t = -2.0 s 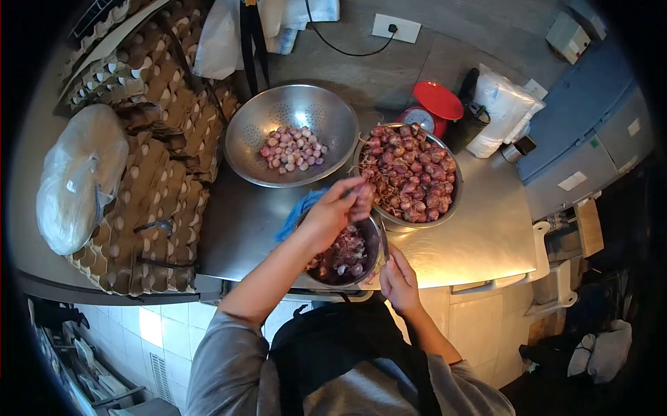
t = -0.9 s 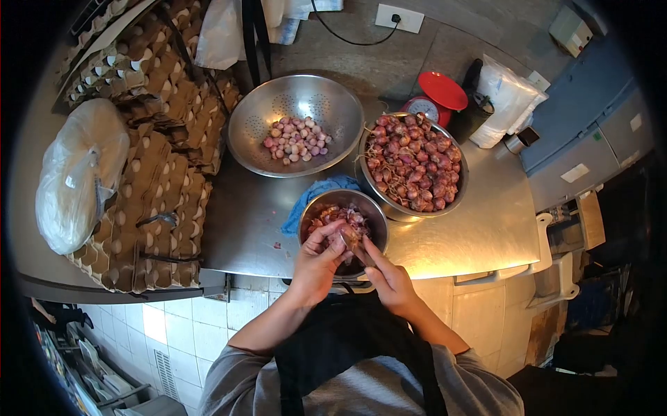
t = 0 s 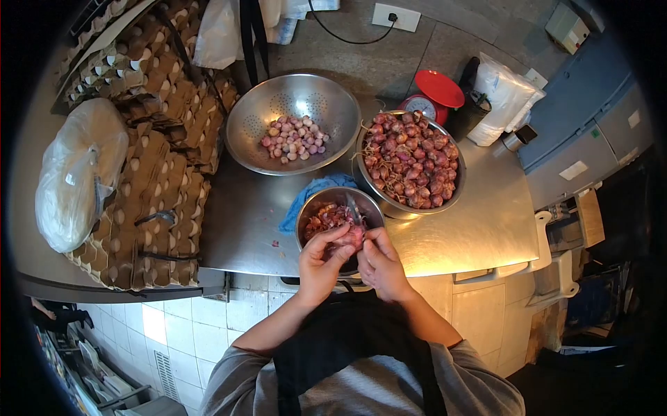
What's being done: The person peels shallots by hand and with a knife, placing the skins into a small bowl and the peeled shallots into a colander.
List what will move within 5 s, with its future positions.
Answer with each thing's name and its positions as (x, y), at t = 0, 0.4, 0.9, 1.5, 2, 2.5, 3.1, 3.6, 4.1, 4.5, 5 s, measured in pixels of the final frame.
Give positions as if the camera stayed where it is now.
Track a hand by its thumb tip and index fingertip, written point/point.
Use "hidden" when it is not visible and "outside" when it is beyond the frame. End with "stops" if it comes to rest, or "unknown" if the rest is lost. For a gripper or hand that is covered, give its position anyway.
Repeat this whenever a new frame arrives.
small paring knife: (355, 213) (369, 210) (370, 215) (354, 213) (355, 215) (354, 215) (351, 215) (358, 214) stops
shallot: (351, 236) (339, 228) (347, 233) (341, 224) (341, 226) (338, 227) (337, 223) (347, 229) stops
left hand: (349, 247)/(347, 233) (344, 238)/(340, 219) (348, 236)/(345, 218) (339, 230)/(334, 211) (346, 234)/(336, 216) (343, 231)/(334, 214) (340, 227)/(336, 213) (344, 231)/(341, 217) (347, 236)/(347, 220) (342, 233)/(346, 218) (342, 227)/(349, 220)
right hand: (368, 244)/(364, 243) (378, 233)/(376, 225) (382, 236)/(374, 234) (367, 247)/(360, 223) (367, 245)/(359, 223) (364, 246)/(358, 225) (366, 250)/(362, 225) (372, 248)/(368, 226) (376, 244)/(372, 223) (376, 247)/(372, 220) (373, 248)/(366, 224)

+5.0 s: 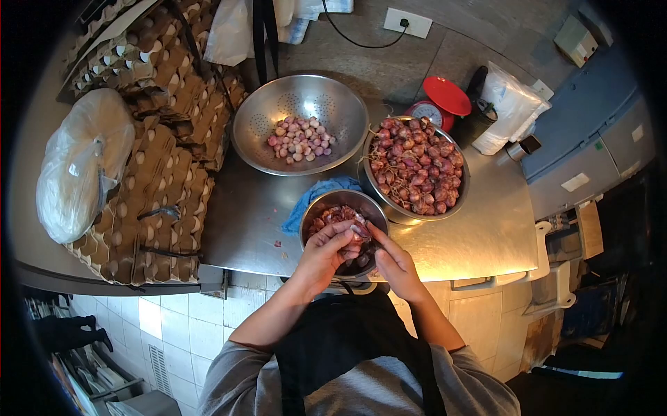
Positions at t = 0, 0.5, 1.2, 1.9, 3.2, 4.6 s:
small paring knife: (364, 220) (365, 219) (354, 235) (358, 233) (373, 213) (364, 214)
shallot: (355, 232) (357, 234) (351, 233) (349, 235) (344, 226) (340, 232)
left hand: (348, 231)/(355, 224) (351, 233)/(358, 226) (346, 232)/(350, 224) (346, 234)/(349, 226) (330, 221)/(338, 209) (338, 231)/(342, 216)
right hand: (377, 253)/(371, 228) (381, 248)/(374, 228) (370, 256)/(368, 228) (371, 253)/(367, 228) (381, 238)/(377, 218) (377, 242)/(373, 216)

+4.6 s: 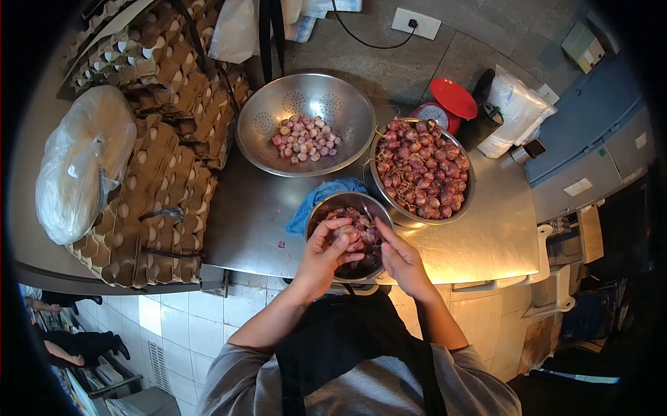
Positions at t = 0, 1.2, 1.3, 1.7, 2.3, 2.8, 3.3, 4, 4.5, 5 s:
small paring knife: (371, 218) (360, 233) (361, 231) (387, 220) (358, 240) (356, 236) (363, 215) (368, 215) (363, 224) (373, 218)
left hand: (345, 236)/(349, 220) (358, 248)/(347, 228) (358, 247)/(346, 229) (357, 251)/(348, 230) (352, 243)/(347, 232) (354, 245)/(345, 232) (354, 242)/(345, 230) (354, 236)/(349, 225) (358, 239)/(351, 229) (349, 225)/(344, 214)
right hand: (384, 246)/(380, 220) (373, 262)/(375, 232) (374, 258)/(376, 231) (392, 246)/(384, 229) (371, 263)/(373, 231) (371, 260)/(368, 232) (377, 248)/(373, 225) (380, 246)/(375, 226) (375, 251)/(372, 225) (383, 245)/(378, 223)

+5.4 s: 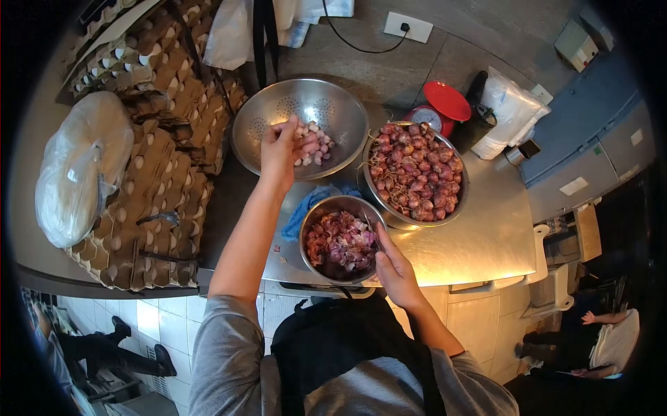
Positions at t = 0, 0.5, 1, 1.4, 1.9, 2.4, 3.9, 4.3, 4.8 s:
small paring knife: (370, 226) (368, 232) (376, 233) (358, 245) (374, 228) (355, 237) (357, 239) (360, 233) (359, 231)
shallot: hidden (349, 239) (353, 249) (348, 253) (351, 248) (347, 251) (350, 247) (352, 245) (353, 241)
left hand: (293, 117)/(297, 126) (346, 238)/(352, 224) (347, 252)/(355, 235) (345, 257)/(348, 238) (342, 253)/(348, 234) (353, 259)/(343, 231) (354, 257)/(352, 234) (354, 259)/(349, 231) (355, 253)/(349, 227)
right hand: (377, 253)/(378, 228) (376, 262)/(374, 237) (384, 256)/(383, 232) (369, 272)/(366, 245) (381, 260)/(379, 234) (372, 270)/(368, 243) (372, 269)/(367, 245) (375, 266)/(370, 240) (372, 264)/(368, 238)

